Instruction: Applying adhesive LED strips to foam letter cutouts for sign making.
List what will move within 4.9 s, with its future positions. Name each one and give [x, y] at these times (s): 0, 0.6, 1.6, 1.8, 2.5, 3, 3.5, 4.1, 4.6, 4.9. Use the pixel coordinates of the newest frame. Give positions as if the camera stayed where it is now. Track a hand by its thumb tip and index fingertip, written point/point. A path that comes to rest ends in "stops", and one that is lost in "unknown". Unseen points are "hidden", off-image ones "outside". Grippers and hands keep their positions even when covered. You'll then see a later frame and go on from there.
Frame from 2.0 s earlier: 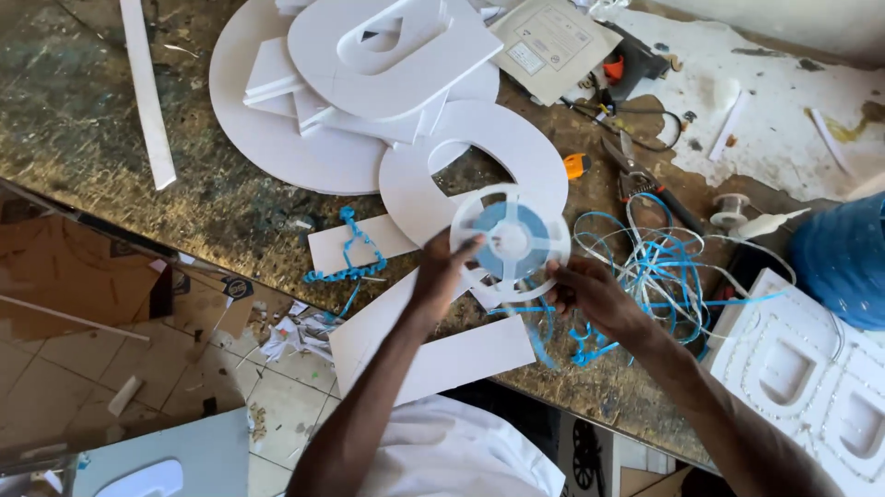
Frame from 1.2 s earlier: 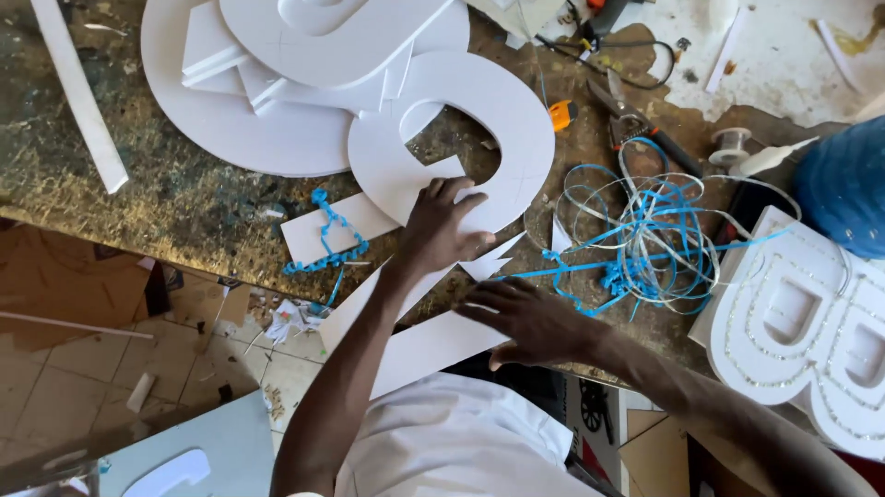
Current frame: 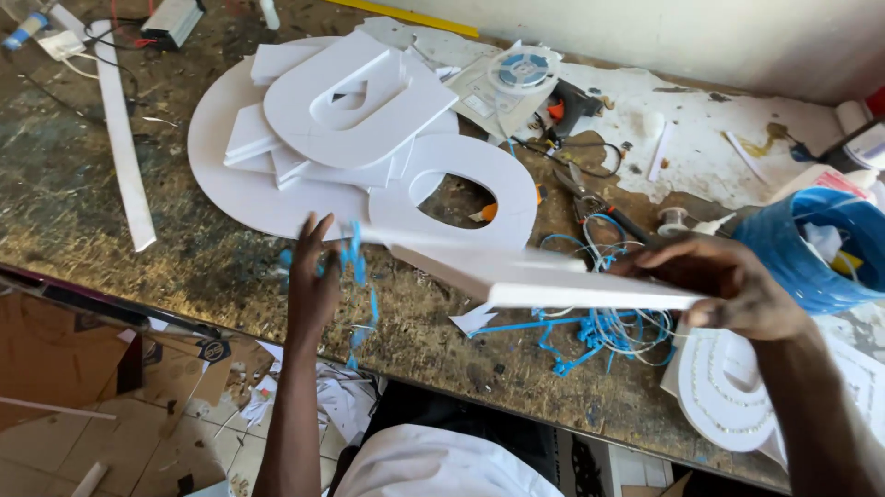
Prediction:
white foam letter N: [512, 273] [493, 222] [440, 209] [455, 187] [446, 216] [448, 214] [479, 216] [472, 215] [460, 217] [460, 217]
LED strip with blue backing: [519, 326] [519, 326] [519, 326] [519, 326] [519, 326] [569, 260] [538, 310] [579, 258] [476, 316] [472, 322]
curled blue backing tape scrap: [353, 262] [302, 250] [285, 262] stops
left hand: [330, 249]/[334, 217] [309, 264]/[278, 233] [424, 252]/[423, 243] [434, 240]/[436, 230] [434, 245]/[429, 238] [443, 249]/[434, 235] [525, 273]/[552, 271] [484, 261]/[480, 240] [480, 327]/[478, 320] [464, 317]/[465, 318]
right hand: [679, 323]/[638, 271] [550, 312]/[531, 270] [476, 320]/[472, 268] [494, 288]/[495, 247] [549, 263]/[551, 231] [588, 284]/[588, 277] [601, 334]/[559, 318] [683, 264]/[687, 260] [487, 340]/[483, 325] [483, 331]/[480, 326]

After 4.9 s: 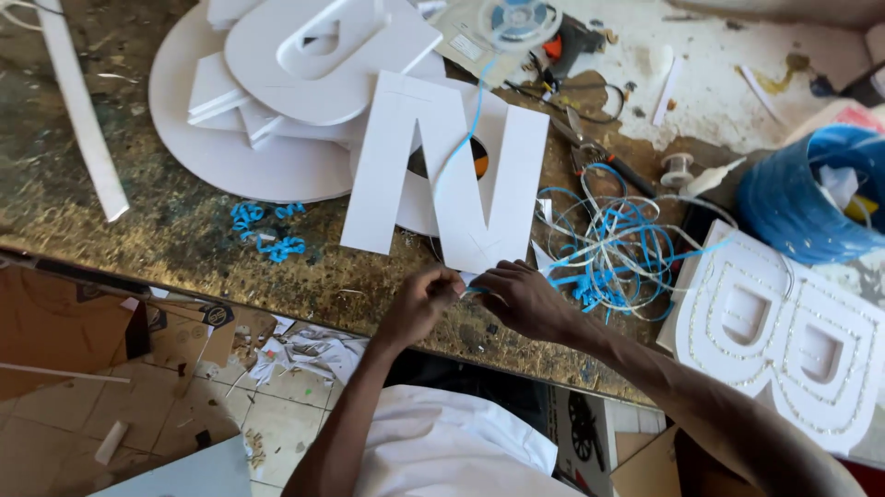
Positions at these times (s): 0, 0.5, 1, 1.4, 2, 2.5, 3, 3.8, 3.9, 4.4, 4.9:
LED strip with blue backing: [467, 289] [464, 262] [498, 210] [494, 190] [469, 186] [467, 192] [473, 181] [496, 198] [491, 194] [509, 195] [512, 197]
left hand: [459, 284]/[460, 285] [456, 233]/[455, 241] [408, 180]/[409, 179] [408, 163]/[413, 158] [396, 143]/[405, 139] [384, 166]/[386, 177] [398, 153]/[395, 155] [407, 165]/[404, 167] [409, 167]/[406, 167] [419, 171]/[419, 170] [424, 171]/[425, 170]
right hand: [479, 298]/[476, 293] [484, 265]/[482, 283] [578, 245]/[566, 245] [566, 220]/[560, 212] [546, 218]/[538, 218] [565, 204]/[562, 202] [560, 208]/[560, 209] [584, 232]/[587, 238] [587, 229]/[590, 234] [596, 223]/[595, 225] [600, 225]/[596, 226]

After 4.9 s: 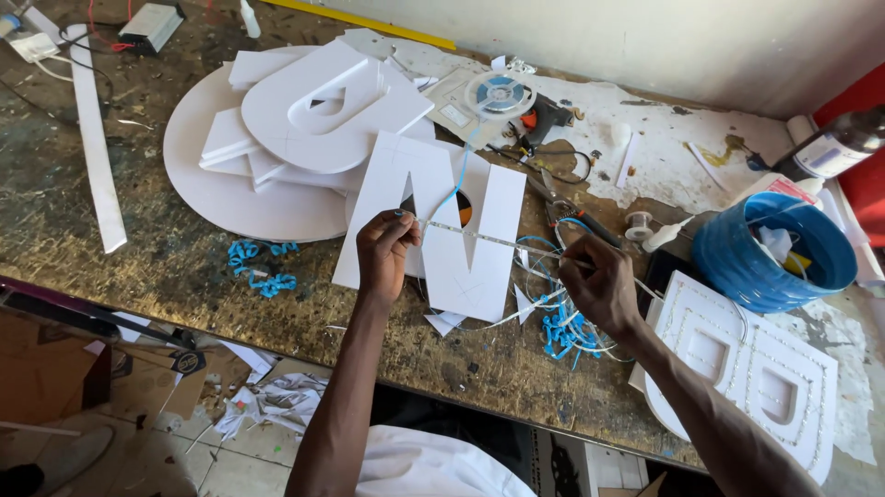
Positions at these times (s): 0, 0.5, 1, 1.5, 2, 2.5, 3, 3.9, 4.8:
white foam letter N: [437, 225] [437, 225] [437, 225] [437, 225] [437, 225] [437, 225] [436, 219] [436, 222] [471, 312]
LED strip with blue backing: [487, 237] [486, 256] [505, 255] [517, 288] [516, 302] [507, 293] [679, 277] [520, 315] [503, 312]
left hand: [409, 215]/[410, 214] [429, 228]/[426, 228] [478, 256]/[475, 257] [522, 286]/[519, 287] [511, 296]/[518, 302] [502, 282]/[510, 288] [430, 248]/[414, 215] [397, 232]/[398, 222] [407, 215]/[403, 205]
right hand: [565, 265]/[562, 266] [552, 276]/[546, 276] [538, 289]/[535, 263] [526, 291]/[512, 276] [518, 312]/[513, 297] [511, 300]/[507, 296] [733, 184]/[745, 194] [540, 307]/[524, 316] [473, 252]/[462, 247]

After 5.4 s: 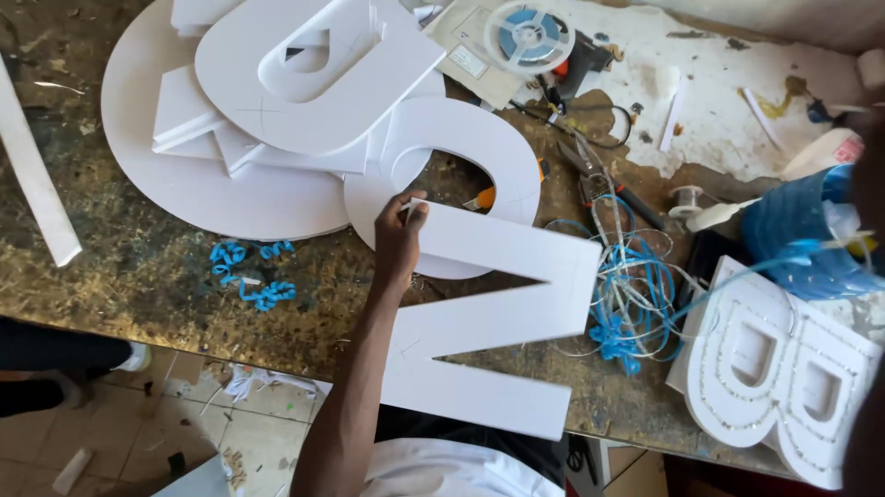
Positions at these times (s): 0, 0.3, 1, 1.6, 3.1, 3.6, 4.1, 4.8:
white foam letter N: [484, 318] [469, 332] [460, 331] [486, 320] [490, 324] [483, 320] [497, 322] [478, 317]
LED strip with blue backing: [719, 283] [529, 248] [511, 247] [474, 226] [526, 241] [513, 237] [572, 250] [503, 212]
left hand: [423, 206]/[424, 194] [426, 201]/[437, 191] [419, 209]/[435, 189] [428, 212]/[433, 196] [468, 241]/[465, 203] [597, 312]/[577, 256] [539, 282]/[556, 248] [507, 237]/[507, 213]
right hand: [732, 205]/[722, 187] [483, 225]/[464, 191] [444, 221]/[443, 204] [508, 236]/[510, 242] [577, 256]/[588, 274] [576, 255]/[585, 268] [717, 236]/[707, 237] [552, 225]/[539, 190]

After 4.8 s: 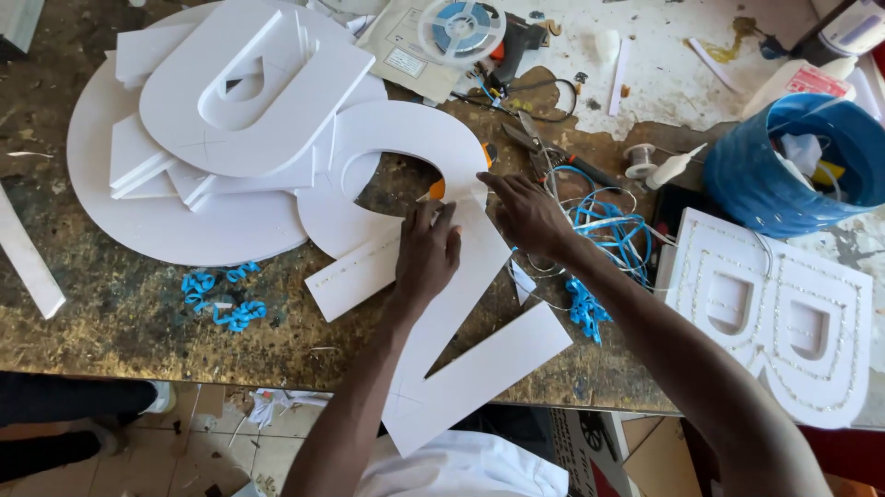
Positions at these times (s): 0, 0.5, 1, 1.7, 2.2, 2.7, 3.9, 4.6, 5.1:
LED strip with blue backing: [449, 204] [460, 200] [456, 205] [462, 201] [460, 199] [461, 199] [392, 209] [413, 220] [434, 216]
left hand: [457, 228]/[454, 204] [457, 225]/[456, 204] [459, 226]/[458, 209] [463, 196]/[456, 203] [461, 193]/[454, 197] [460, 198]/[453, 198] [363, 204]/[350, 183] [411, 245]/[404, 222] [427, 237]/[424, 215]
right hand: [500, 210]/[480, 177] [483, 217]/[480, 203] [482, 224]/[466, 211] [483, 225]/[468, 213] [487, 224]/[475, 217] [484, 230]/[471, 222] [442, 208]/[428, 209] [444, 232]/[431, 227] [479, 218]/[462, 206]

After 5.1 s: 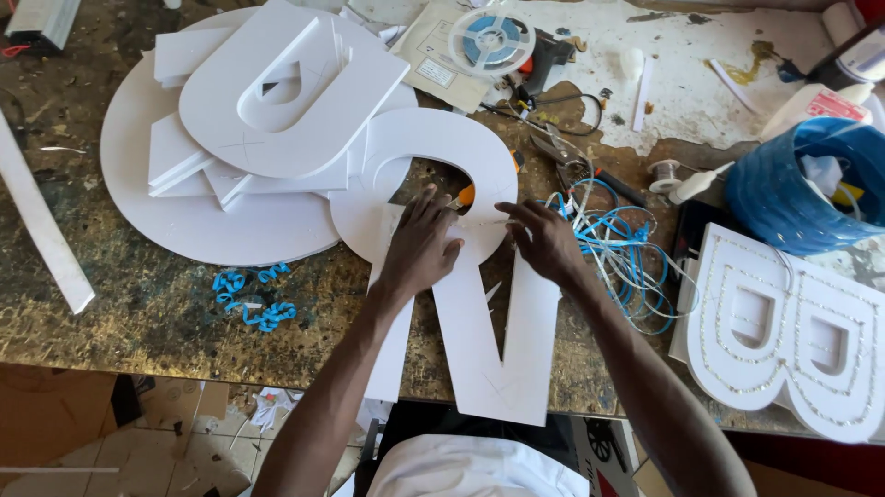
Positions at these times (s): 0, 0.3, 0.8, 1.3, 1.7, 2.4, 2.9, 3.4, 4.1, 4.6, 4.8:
white foam letter N: [463, 312] [454, 315] [461, 288] [461, 296] stops
LED strip with blue backing: [467, 221] [462, 218] [431, 213] [426, 224] [424, 228] [427, 226] [427, 230] [430, 235] [427, 230] stops
left hand: [461, 242]/[457, 220] [458, 225]/[442, 201] [411, 220]/[404, 218] [418, 232]/[420, 232] [416, 228]/[418, 231] [417, 231]/[420, 232] [416, 228]/[420, 230] [419, 230]/[422, 229] [414, 229]/[421, 228] stops
right hand: [512, 224]/[496, 212] [564, 197]/[549, 194] [685, 223]/[678, 208] [451, 240]/[436, 222] [443, 250]/[430, 240] [448, 241]/[436, 233] [443, 260]/[433, 251] [444, 264]/[435, 255] [447, 243]/[437, 240] [440, 256]/[430, 236] [441, 256]/[427, 240]

